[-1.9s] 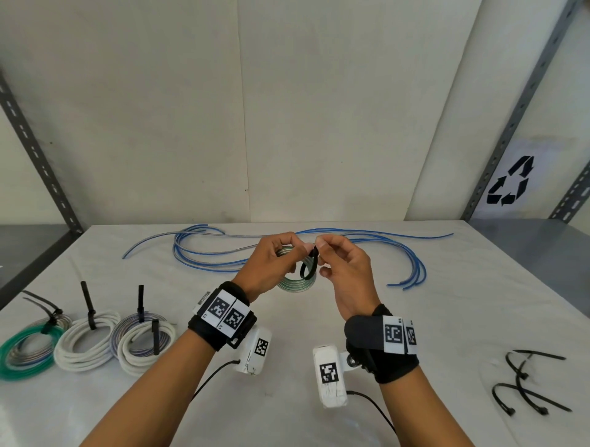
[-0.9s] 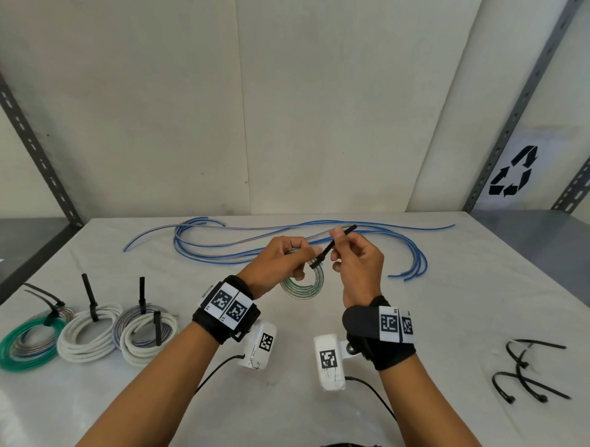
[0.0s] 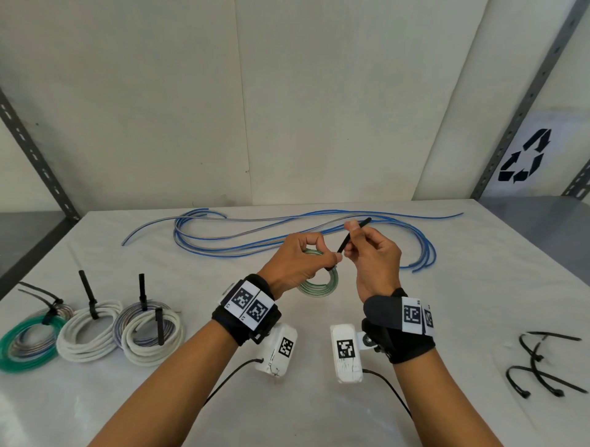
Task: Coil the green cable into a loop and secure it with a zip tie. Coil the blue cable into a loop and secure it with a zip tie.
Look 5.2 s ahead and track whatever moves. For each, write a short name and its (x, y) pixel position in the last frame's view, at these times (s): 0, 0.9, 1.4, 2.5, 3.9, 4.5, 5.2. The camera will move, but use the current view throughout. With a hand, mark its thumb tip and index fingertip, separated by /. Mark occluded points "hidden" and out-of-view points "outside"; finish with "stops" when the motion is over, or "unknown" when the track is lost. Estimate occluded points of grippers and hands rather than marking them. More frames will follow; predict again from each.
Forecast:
green cable: (317, 276) (297, 244) (259, 247) (204, 305) (139, 285) stops
black zip tie: (347, 241) (301, 212) (258, 227) (202, 268) hidden hidden hidden
blue cable: (263, 246) (263, 246) (263, 246) (263, 246) (263, 246) (181, 198) (266, 136)
left hand: (341, 256)/(327, 263) (296, 214)/(299, 226) (249, 247)/(252, 247) (197, 286)/(189, 284) (165, 234)/(171, 234) (213, 211)/(205, 220) (195, 123)/(200, 150)
right hand: (353, 224)/(346, 228) (311, 241)/(309, 235) (275, 241)/(275, 239) (215, 297)/(224, 295) (193, 260)/(203, 251) (239, 208)/(241, 210) (349, 148)/(344, 153)

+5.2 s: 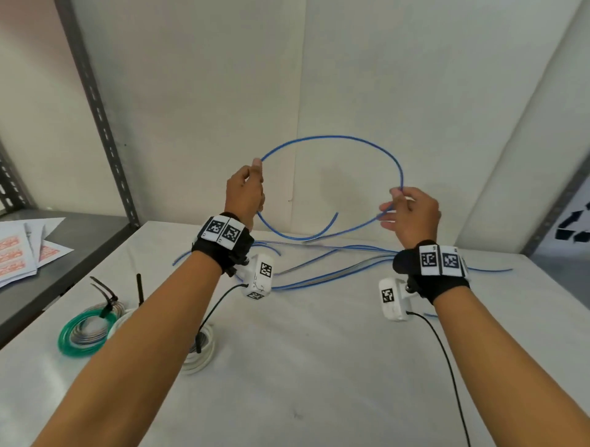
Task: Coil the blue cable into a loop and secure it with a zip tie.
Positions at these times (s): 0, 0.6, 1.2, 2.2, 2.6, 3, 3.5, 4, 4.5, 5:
blue cable: (330, 189) (314, 227) (339, 237) (328, 270) (329, 255) (330, 244) (330, 261) (330, 221) (344, 227) (335, 254)
left hand: (257, 159)/(257, 182) (273, 200)/(281, 210) (317, 223)/(327, 225) (329, 263)/(327, 261) (324, 246)/(323, 246) (323, 238)/(323, 234) (323, 255)/(323, 254) (312, 218)/(318, 221) (329, 235)/(332, 237) (329, 246)/(330, 237)
right hand: (394, 193)/(389, 196) (344, 232)/(349, 227) (353, 249)/(344, 239) (336, 256)/(333, 253) (356, 240)/(352, 238) (346, 244)/(347, 236) (343, 252)/(339, 246) (354, 237)/(354, 235) (358, 238)/(366, 227) (351, 245)/(348, 235)

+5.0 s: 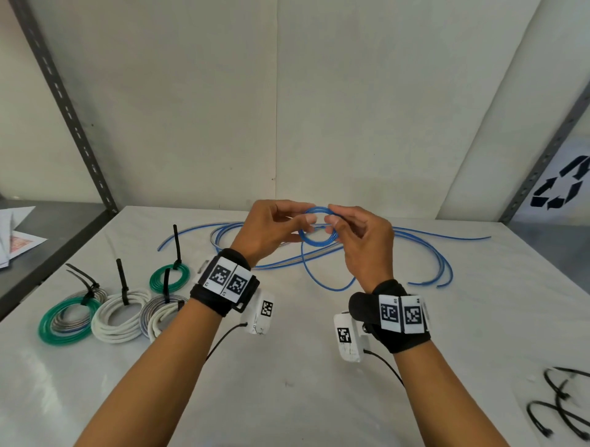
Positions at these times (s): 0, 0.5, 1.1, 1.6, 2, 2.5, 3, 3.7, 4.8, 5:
blue cable: (318, 227) (322, 233) (326, 205) (322, 244) (318, 213) (313, 234) (293, 212) (306, 211) (316, 218) (311, 203)
left hand: (311, 219)/(313, 211) (313, 226)/(315, 225) (308, 204)/(312, 205) (317, 240)/(318, 239) (304, 208)/(309, 209) (304, 189)/(315, 215) (278, 182)/(272, 203) (281, 188)/(289, 210) (306, 207)/(313, 205) (298, 194)/(306, 194)
right hand: (333, 217)/(330, 207) (333, 220)/(328, 210) (344, 209)/(345, 199) (330, 227)/(322, 224) (344, 207)/(342, 203) (331, 218)/(325, 212) (330, 213)/(326, 211) (326, 211)/(319, 207) (341, 209)/(328, 212) (338, 208)/(323, 215)

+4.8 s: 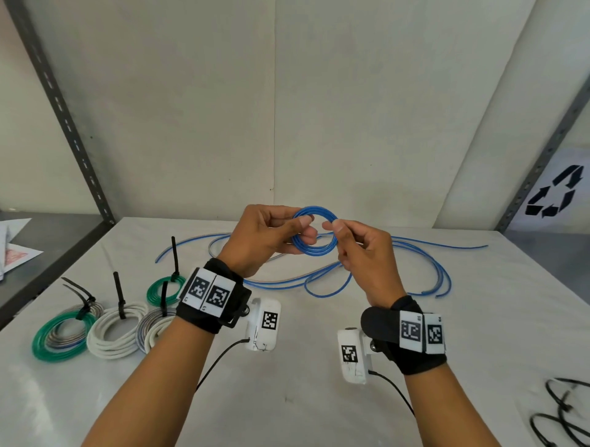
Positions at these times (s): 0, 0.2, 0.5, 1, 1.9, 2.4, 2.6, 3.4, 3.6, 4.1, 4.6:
blue cable: (314, 230) (310, 215) (310, 209) (320, 209) (324, 214) (309, 258) (305, 246) (318, 224) (321, 225) (316, 270) (313, 243)
left hand: (305, 219)/(311, 217) (296, 207)/(304, 207) (298, 202)/(305, 204) (306, 205)/(314, 206) (311, 211)/(321, 209) (319, 217)/(310, 253) (306, 207)/(293, 236) (302, 210)/(306, 218) (303, 217)/(306, 221) (313, 262)/(310, 258) (305, 237)/(304, 239)
right hand: (340, 221)/(326, 224) (337, 220)/(322, 227) (338, 220)/(327, 225) (337, 222)/(334, 216) (342, 220)/(349, 208) (321, 243)/(318, 230) (334, 230)/(328, 219) (341, 223)/(344, 219) (346, 222)/(345, 217) (326, 249)/(323, 246) (338, 229)/(336, 228)

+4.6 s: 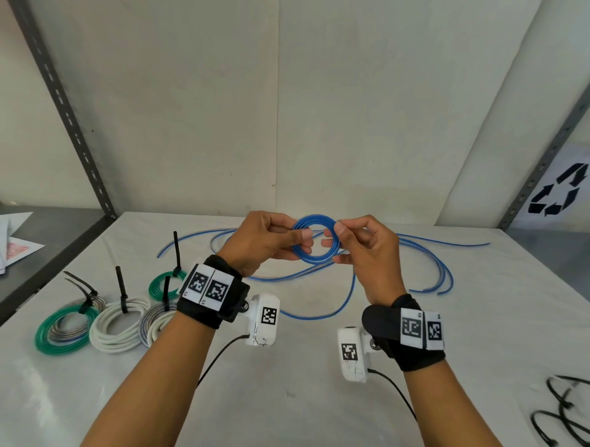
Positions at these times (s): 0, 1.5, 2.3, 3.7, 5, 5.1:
blue cable: (316, 239) (295, 222) (305, 249) (301, 259) (311, 238) (313, 239)
left hand: (308, 232)/(307, 235) (274, 190)/(275, 214) (300, 215)/(298, 239) (302, 224)/(297, 250) (307, 230)/(310, 231) (305, 234)/(309, 231)
right hand: (342, 225)/(340, 224) (318, 230)/(320, 222) (326, 234)/(319, 223) (316, 246)/(310, 232) (333, 231)/(335, 218) (335, 231)/(336, 219)

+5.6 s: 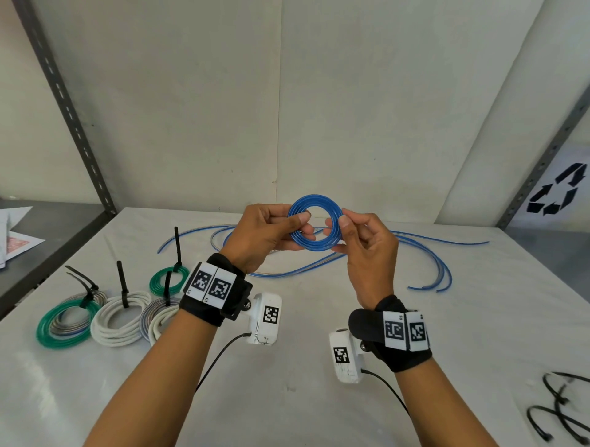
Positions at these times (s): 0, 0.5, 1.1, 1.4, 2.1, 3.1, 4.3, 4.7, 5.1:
blue cable: (315, 222) (317, 218) (305, 253) (319, 252) (406, 315) (380, 288) (325, 258) (316, 250) (316, 247)
white zip tie: hidden hidden hidden (563, 393) hidden (486, 251) (352, 240) (334, 234) (336, 236)
left hand: (305, 216)/(309, 217) (304, 212)/(309, 216) (311, 216)/(305, 241) (326, 220)/(317, 239) (421, 287)/(410, 305) (386, 257)/(382, 276) (316, 231)/(326, 237) (313, 222)/(319, 226) (316, 216)/(321, 220)
right hand: (345, 220)/(342, 216) (333, 225)/(345, 216) (318, 243)/(323, 234) (332, 242)/(340, 235) (522, 370)/(565, 368) (483, 271)/(486, 279) (330, 246)/(329, 243) (339, 236)/(329, 241) (340, 238)/(334, 248)

